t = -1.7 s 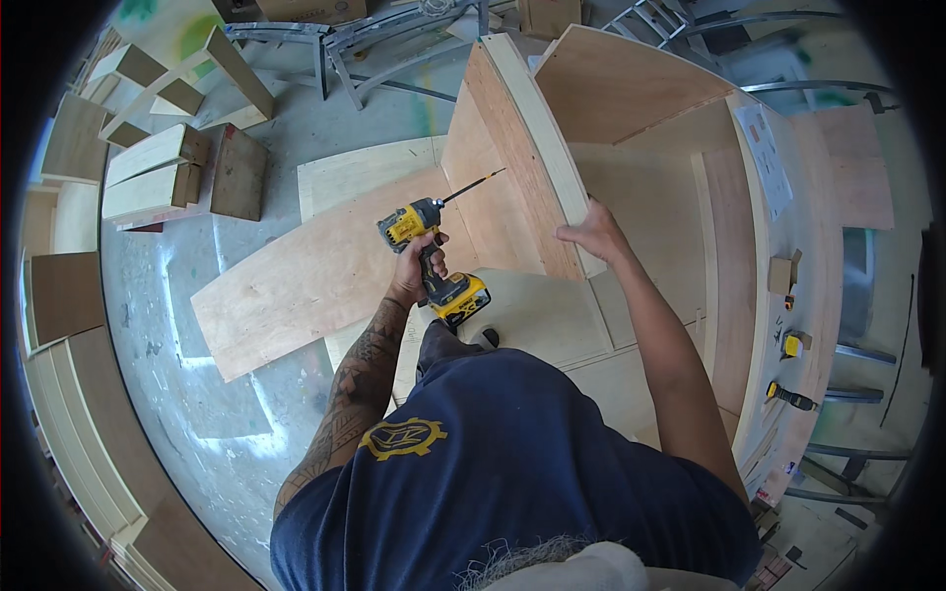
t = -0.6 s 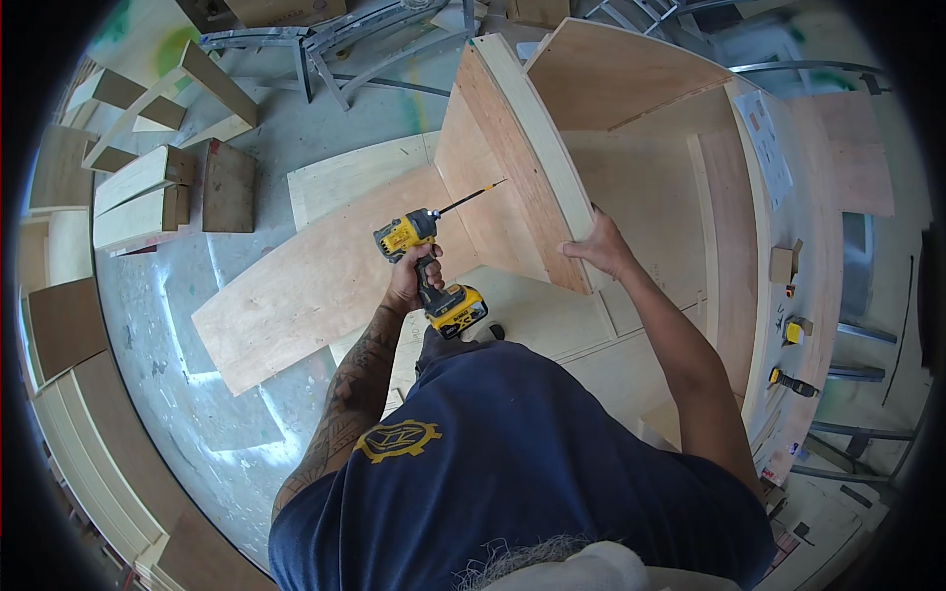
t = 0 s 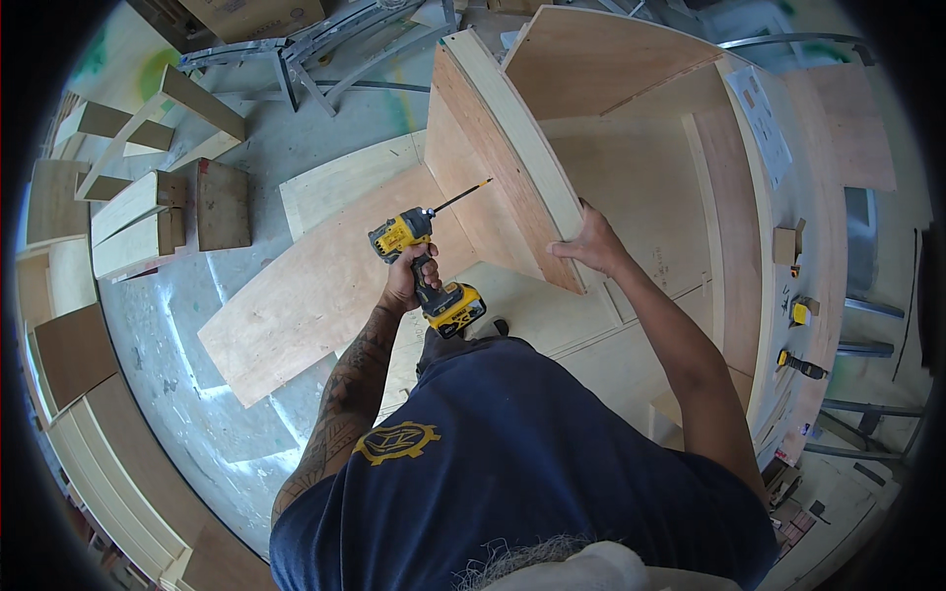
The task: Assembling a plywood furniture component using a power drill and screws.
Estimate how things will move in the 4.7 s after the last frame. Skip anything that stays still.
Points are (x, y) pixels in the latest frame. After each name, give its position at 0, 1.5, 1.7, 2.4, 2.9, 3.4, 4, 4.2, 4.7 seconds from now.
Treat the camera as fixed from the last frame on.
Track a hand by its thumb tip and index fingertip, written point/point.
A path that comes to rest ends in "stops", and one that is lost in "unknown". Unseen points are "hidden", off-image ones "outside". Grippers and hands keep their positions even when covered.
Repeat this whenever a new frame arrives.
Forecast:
yellow and black cordless drill: (409, 244) (477, 438) (485, 449) (499, 433) (544, 437) (582, 421) (572, 429) (556, 439) (522, 438)
left hand: (424, 242)/(432, 249) (499, 428)/(495, 429) (506, 437)/(504, 439) (517, 436)/(509, 437) (558, 441)/(548, 446) (594, 416)/(588, 418) (585, 427)/(581, 429) (571, 431)/(568, 434) (538, 434)/(533, 436)
right hand: (553, 244)/(565, 202) (549, 188)/(535, 194) (565, 201)/(544, 212) (578, 335)/(578, 330) (612, 336)/(612, 331) (647, 335)/(646, 325) (632, 313)/(626, 295) (619, 306)/(608, 283) (604, 254)/(585, 247)

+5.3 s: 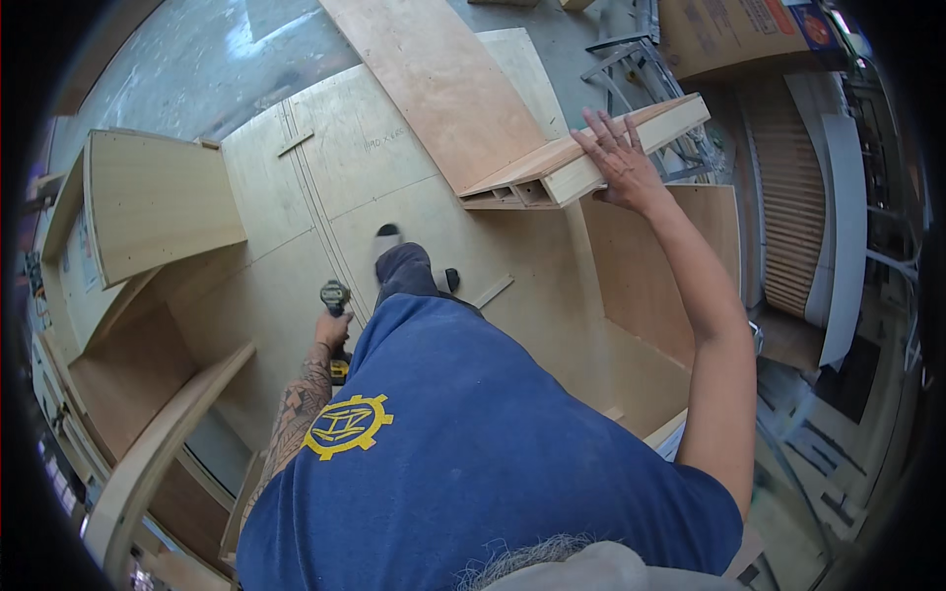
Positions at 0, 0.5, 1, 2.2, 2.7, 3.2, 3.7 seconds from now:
yellow and black cordless drill: (336, 300) (371, 276) (409, 142) hidden hidden (483, 293) (456, 291)
left hand: (352, 309)/(345, 309) (386, 290)/(375, 294) (430, 150)/(416, 159) unknown
right hand: (603, 185)/(578, 127) (589, 174)/(576, 150) (581, 191)/(567, 151) (649, 116)/(653, 123) stops

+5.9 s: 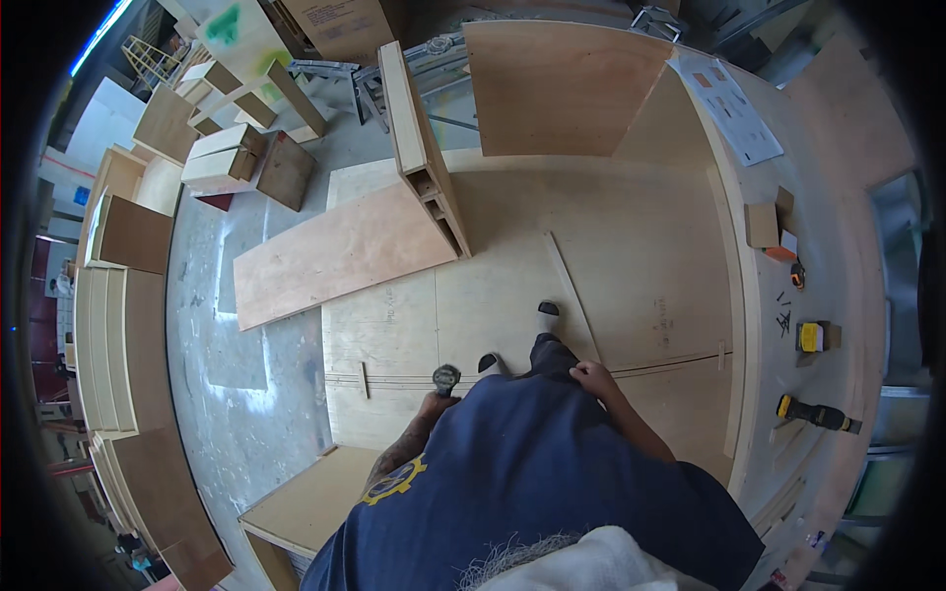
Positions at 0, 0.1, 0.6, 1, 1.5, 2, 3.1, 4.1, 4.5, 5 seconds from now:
yellow and black cordless drill: (446, 380) (437, 406) (432, 437) (459, 396) (487, 398) (468, 425) (383, 298) (380, 264) (393, 229) (398, 219)
small dark screw: hidden hidden hidden hidden hidden hidden (440, 233) (424, 216) (434, 204) (433, 200)
left hand: (460, 392)/(452, 397) (448, 420)/(440, 425) (440, 447)/(432, 451) (478, 419)/(466, 419) (492, 411)/(478, 411) (483, 440)/(472, 445) (402, 302)/(395, 295) (401, 268)/(391, 260) (406, 236)/(398, 233) (408, 229)/(401, 224)
right hand: (578, 361)/(582, 360) (583, 377)/(587, 375) (599, 375)/(598, 380) (624, 383)/(626, 378) (768, 343)/(773, 339) (781, 322)/(779, 327) (450, 213)/(448, 214) (430, 202)/(421, 204) (437, 197)/(428, 198) (437, 196)/(428, 196)

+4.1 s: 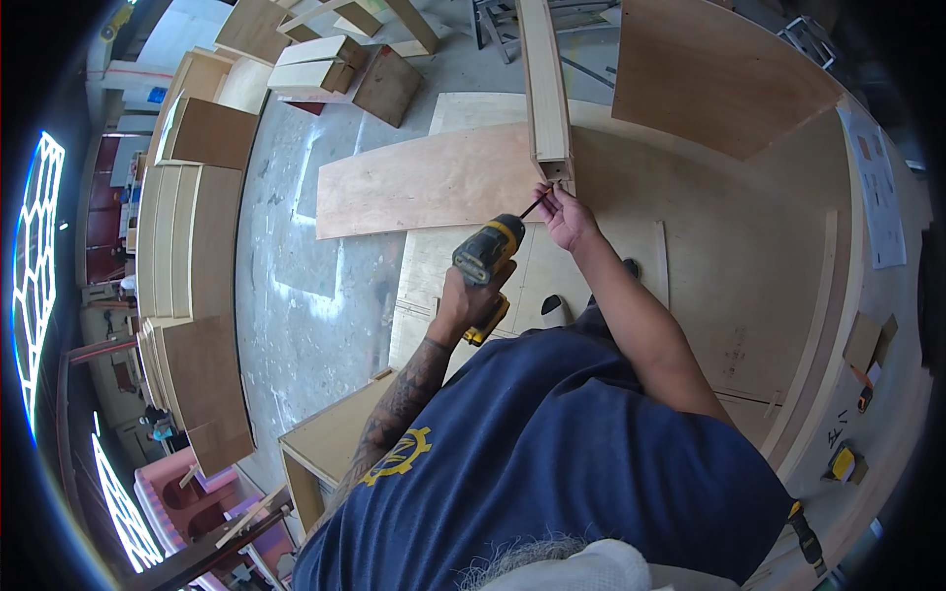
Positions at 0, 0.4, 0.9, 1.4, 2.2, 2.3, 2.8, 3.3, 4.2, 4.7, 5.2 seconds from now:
yellow and black cordless drill: (488, 253) (513, 221) (521, 209) (530, 183) (531, 181) (533, 183) (536, 188) (539, 187) (543, 192) (487, 338) (485, 410)
small dark screw: (545, 194) (559, 181) (560, 177) hidden hidden hidden hidden hidden hidden hidden hidden
left hand: (512, 265)/(501, 249) (528, 236)/(517, 225) (531, 226)/(522, 214) (537, 205)/(526, 201) (538, 205)/(527, 197) (540, 206)/(529, 197) (543, 207)/(535, 197) (549, 208)/(541, 198) (553, 212)/(544, 206) (493, 347)/(485, 343) (502, 410)/(498, 418)
right hand: (555, 179)/(545, 180) (564, 175)/(554, 172) (564, 174)/(554, 171) (589, 181)/(582, 185) (533, 105)/(569, 115) (534, 105)/(568, 116) (535, 108)/(565, 122) (536, 106)/(563, 122) (540, 103)/(562, 116) (545, 102)/(567, 112) (541, 110)/(580, 88)

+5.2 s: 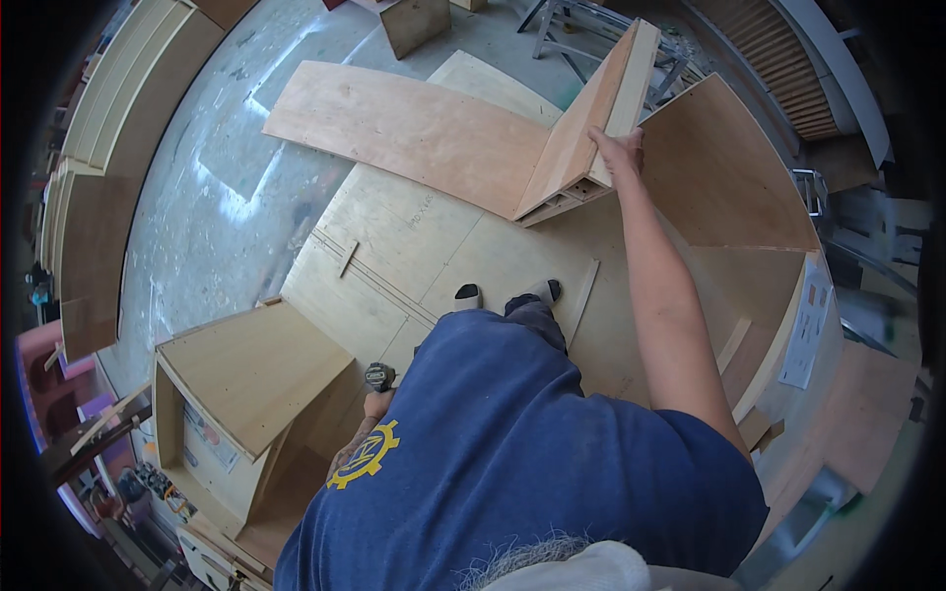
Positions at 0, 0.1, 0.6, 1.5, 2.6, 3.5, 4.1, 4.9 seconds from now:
yellow and black cordless drill: (380, 380) (388, 372) (381, 336) (395, 349) (394, 346) (419, 411) (397, 438) (366, 466)
left hand: (399, 385)/(390, 391) (407, 377)/(399, 385) (398, 344)/(391, 348) (412, 358)/(404, 366) (405, 360)/(394, 367) (430, 414)/(420, 415) (407, 446)/(393, 443) (381, 463)/(376, 465)
right hand: (585, 127)/(623, 128) (586, 128)/(625, 128) (591, 129)/(626, 127) (597, 114)/(615, 121) (599, 141)/(617, 146) (577, 381)/(577, 376) (546, 456)/(544, 457) (509, 444)/(512, 443)

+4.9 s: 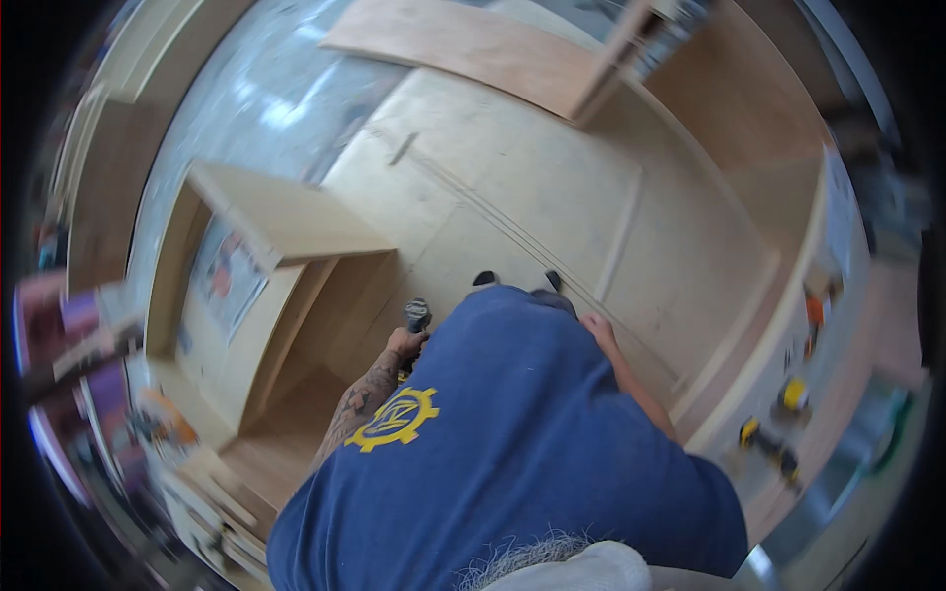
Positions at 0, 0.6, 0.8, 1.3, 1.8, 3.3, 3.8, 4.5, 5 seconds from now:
yellow and black cordless drill: (417, 316) (285, 313) (195, 326) (215, 299) (214, 303) (216, 342) hidden hidden hidden
left hand: (430, 328)/(421, 335) (322, 295)/(324, 293) (219, 292)/(212, 284) (221, 269)/(227, 276) (226, 277)/(224, 283) (406, 201)/(401, 206) (365, 75)/(362, 82) (371, 20)/(366, 27) (338, 15)/(338, 19)
right hand: (583, 312)/(584, 316) (578, 253)/(578, 256) (570, 258)/(572, 260) (612, 307)/(613, 310) (589, 272)/(592, 273) (567, 168)/(568, 176) (530, 70)/(532, 78) (509, 30)/(508, 36) (439, 40)/(454, 53)

